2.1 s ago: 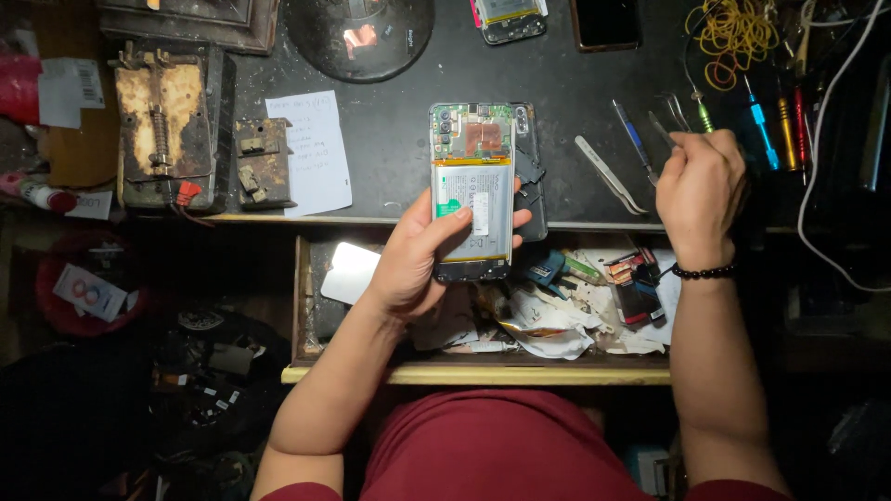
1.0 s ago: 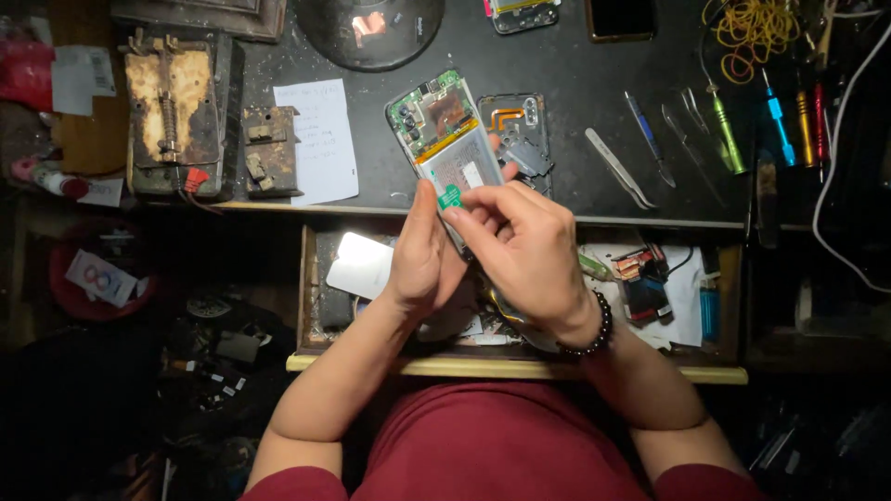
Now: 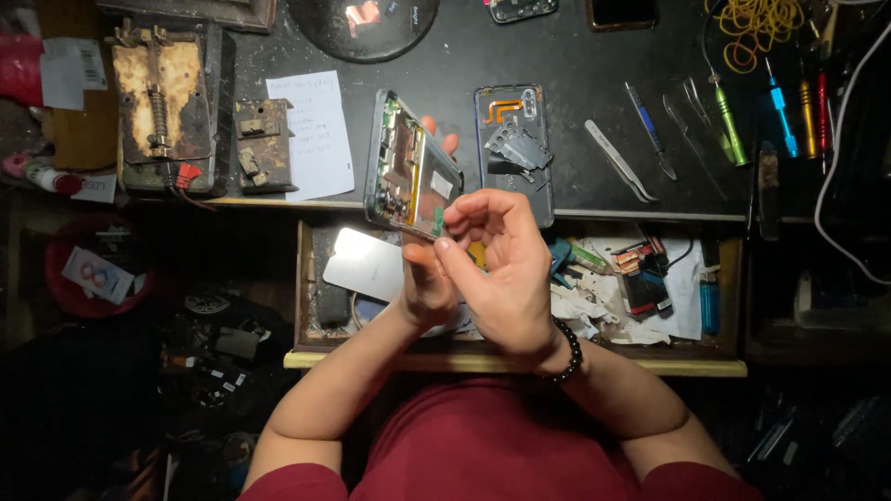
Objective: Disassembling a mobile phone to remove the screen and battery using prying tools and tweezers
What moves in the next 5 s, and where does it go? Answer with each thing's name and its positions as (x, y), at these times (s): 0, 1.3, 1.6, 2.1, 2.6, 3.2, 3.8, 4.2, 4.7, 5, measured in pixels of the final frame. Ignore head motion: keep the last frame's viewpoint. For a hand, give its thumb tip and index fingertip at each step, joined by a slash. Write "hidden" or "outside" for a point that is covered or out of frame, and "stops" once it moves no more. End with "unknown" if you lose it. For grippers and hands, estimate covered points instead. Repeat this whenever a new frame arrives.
opened phone with exposed battery and green pull tab: (418, 178) (416, 178) (413, 185) (409, 185) (412, 185) (406, 180) (408, 166) (410, 154) (468, 175) (476, 180)
left hand: (407, 265)/(413, 139) (402, 261)/(399, 140) (406, 277)/(400, 147) (398, 288)/(393, 146) (394, 289)/(396, 146) (385, 233)/(408, 135) (393, 206)/(431, 133) (396, 191)/(437, 133) (421, 174)/(484, 164) (464, 183)/(485, 163)
right hand: (439, 240)/(453, 201) (435, 236)/(449, 192) (438, 244)/(451, 212) (437, 246)/(447, 211) (437, 243)/(446, 220) (438, 240)/(445, 222) (445, 238)/(450, 217) (442, 225)/(442, 198) (449, 205)/(470, 186) (475, 204)/(490, 184)

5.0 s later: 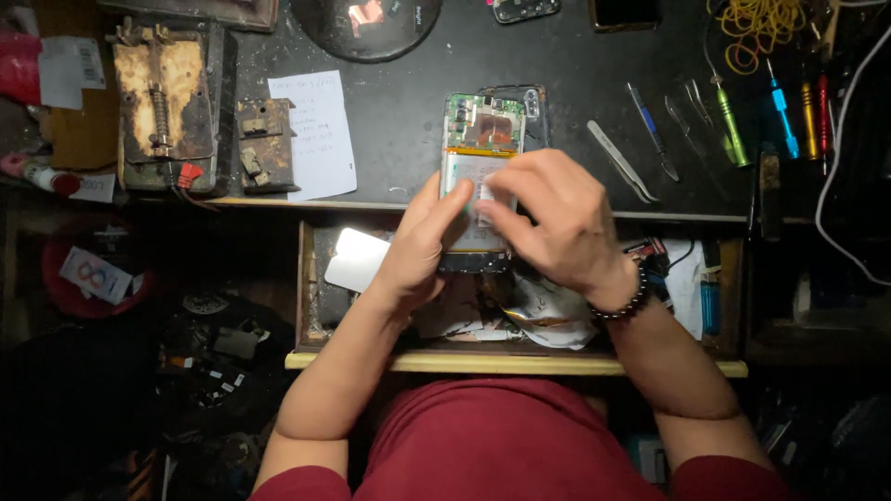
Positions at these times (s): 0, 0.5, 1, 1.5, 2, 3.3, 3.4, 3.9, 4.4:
opened phone with exposed battery and green pull tab: (479, 178) (474, 176) (482, 179) (490, 179) (495, 181) (496, 181) (494, 181) (500, 186) (524, 190)
dark-handled metal prying blade: (695, 146) (695, 146) (689, 139) (556, 215) (543, 219) (699, 134) (698, 135) (689, 134) (693, 154)
left hand: (467, 182)/(488, 161) (478, 188)/(487, 170) (437, 163)/(503, 157) (480, 205)/(492, 169) (504, 232)/(497, 177) (492, 200)/(496, 164) (490, 201)/(492, 162) (494, 206)/(501, 173) (508, 218)/(503, 177)
right hand: (479, 202)/(493, 182) (701, 145)/(706, 128) (698, 155)/(701, 156) (558, 217)/(536, 196) (538, 219)/(515, 201) (707, 152)/(702, 128) (709, 152)/(705, 137) (706, 148)/(699, 135) (530, 213)/(532, 209)

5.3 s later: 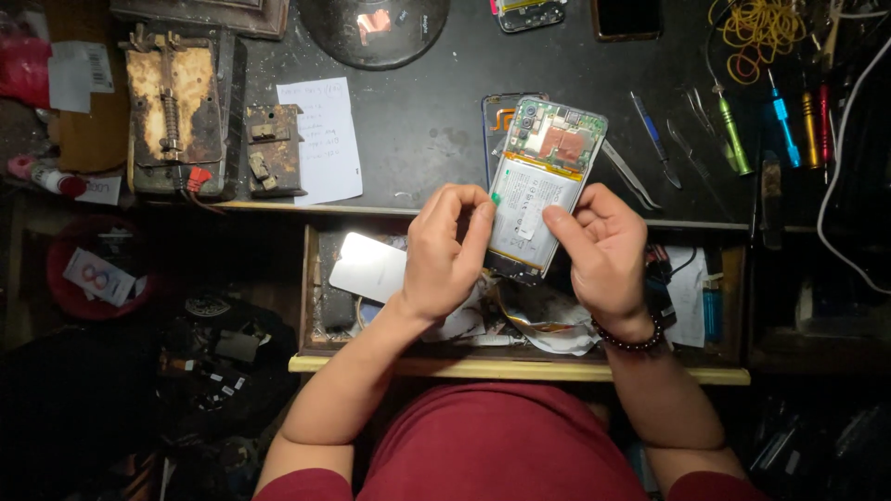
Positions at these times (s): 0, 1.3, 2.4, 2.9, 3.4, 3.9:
opened phone with exposed battery and green pull tab: (540, 189) (513, 247) (489, 232) (480, 218) (471, 217) (485, 208)
left hand: (484, 203)/(485, 210) (507, 236)/(507, 204) (432, 172)/(514, 172) (438, 190)/(502, 175) (444, 192)/(500, 180) (487, 188)/(510, 186)
right hand: (549, 206)/(552, 205) (545, 256)/(517, 213) (526, 210)/(518, 171) (495, 211)/(509, 187) (514, 205)/(522, 213) (539, 192)/(539, 196)

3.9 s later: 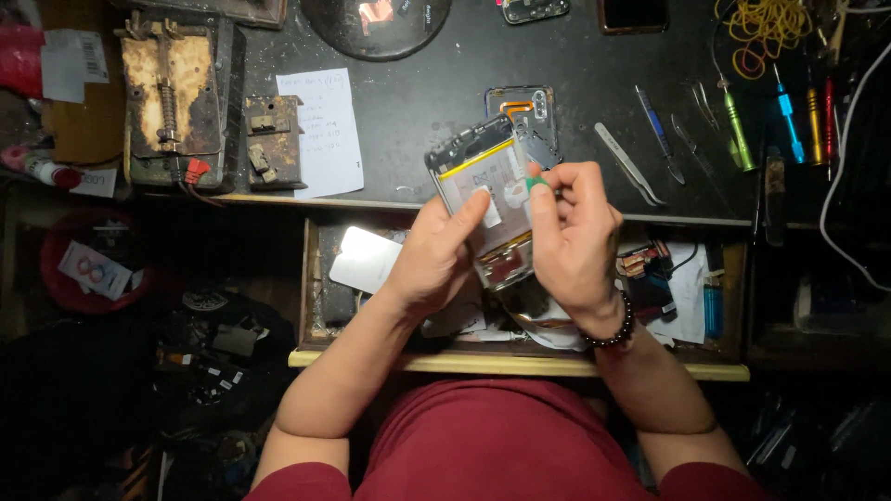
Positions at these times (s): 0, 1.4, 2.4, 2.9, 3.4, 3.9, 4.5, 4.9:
opened phone with exposed battery and green pull tab: (490, 202) (521, 249) (523, 249) (500, 302) (483, 191) (480, 187) (471, 188) (471, 189)
left hand: (493, 181)/(516, 180) (498, 209)/(498, 206) (504, 223)/(503, 205) (508, 276)/(533, 264) (478, 207)/(504, 162) (489, 218)/(479, 225) (488, 231)/(494, 205) (485, 232)/(492, 203)
right hand: (545, 186)/(545, 190) (546, 210)/(543, 210) (542, 201)/(548, 204) (500, 247)/(521, 250) (512, 222)/(521, 200) (488, 233)/(494, 234) (495, 239)/(493, 238) (488, 241)/(488, 238)

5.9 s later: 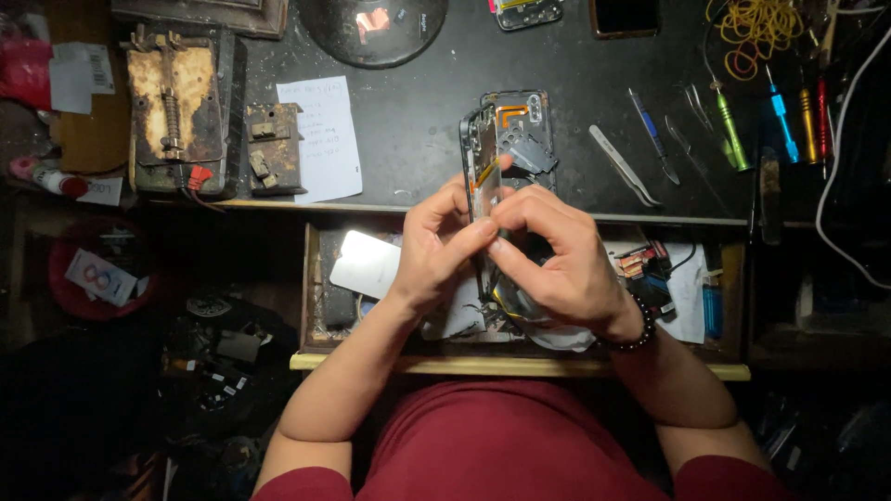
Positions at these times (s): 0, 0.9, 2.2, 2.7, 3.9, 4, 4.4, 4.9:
opened phone with exposed battery and green pull tab: (483, 195) (497, 204) (502, 226) (503, 272) (488, 197) (485, 192) (504, 198) (503, 217)
left hand: (491, 228)/(480, 235) (508, 229)/(484, 235) (512, 252)/(517, 238) (516, 320)/(515, 302) (497, 220)/(486, 228) (495, 216)/(485, 223) (516, 232)/(505, 227) (510, 251)/(492, 244)
right hand: (486, 239)/(491, 242) (490, 256)/(503, 262) (499, 266)/(519, 280) (503, 341)/(529, 331) (483, 243)/(486, 255) (482, 237)/(488, 249) (492, 254)/(494, 257) (496, 270)/(523, 284)

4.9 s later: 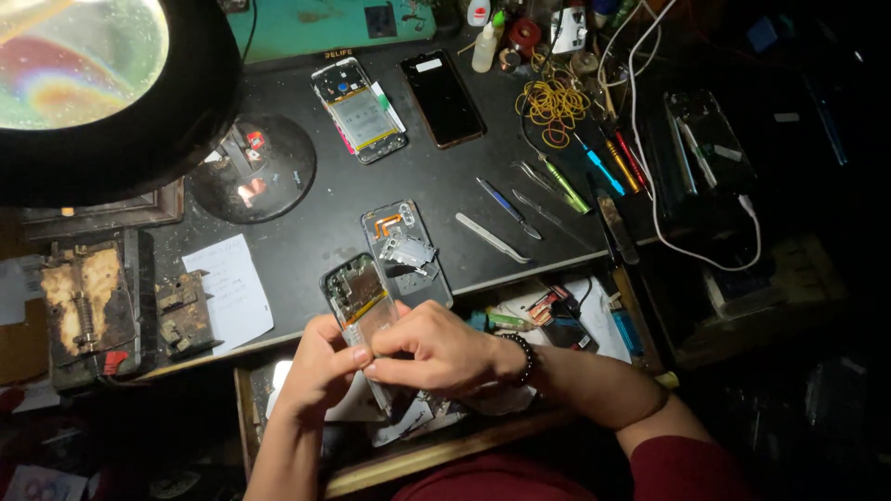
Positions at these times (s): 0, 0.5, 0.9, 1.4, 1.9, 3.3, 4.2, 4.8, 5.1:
opened phone with exposed battery and green pull tab: (369, 320) (378, 327) (379, 322) (373, 328) (300, 312) (361, 344) (351, 333) stops
blue-handled scalpel tool: (508, 207) (508, 207) (508, 207) (508, 207) (508, 207) (508, 207) (508, 207) (507, 210) (517, 227)
left hand: (384, 346)/(374, 343) (376, 358)/(401, 331) (388, 352)/(379, 350) (388, 350)/(390, 331) (333, 336)/(291, 276) (304, 293)/(398, 303) (291, 295)/(380, 292) stops
right hand: (368, 368)/(397, 373) (376, 370)/(421, 366) (375, 362)/(398, 373) (374, 365)/(401, 377) (417, 317)/(440, 334) (385, 302)/(401, 324) (534, 201)/(535, 193) (506, 223)/(519, 220) (494, 231)/(499, 242)

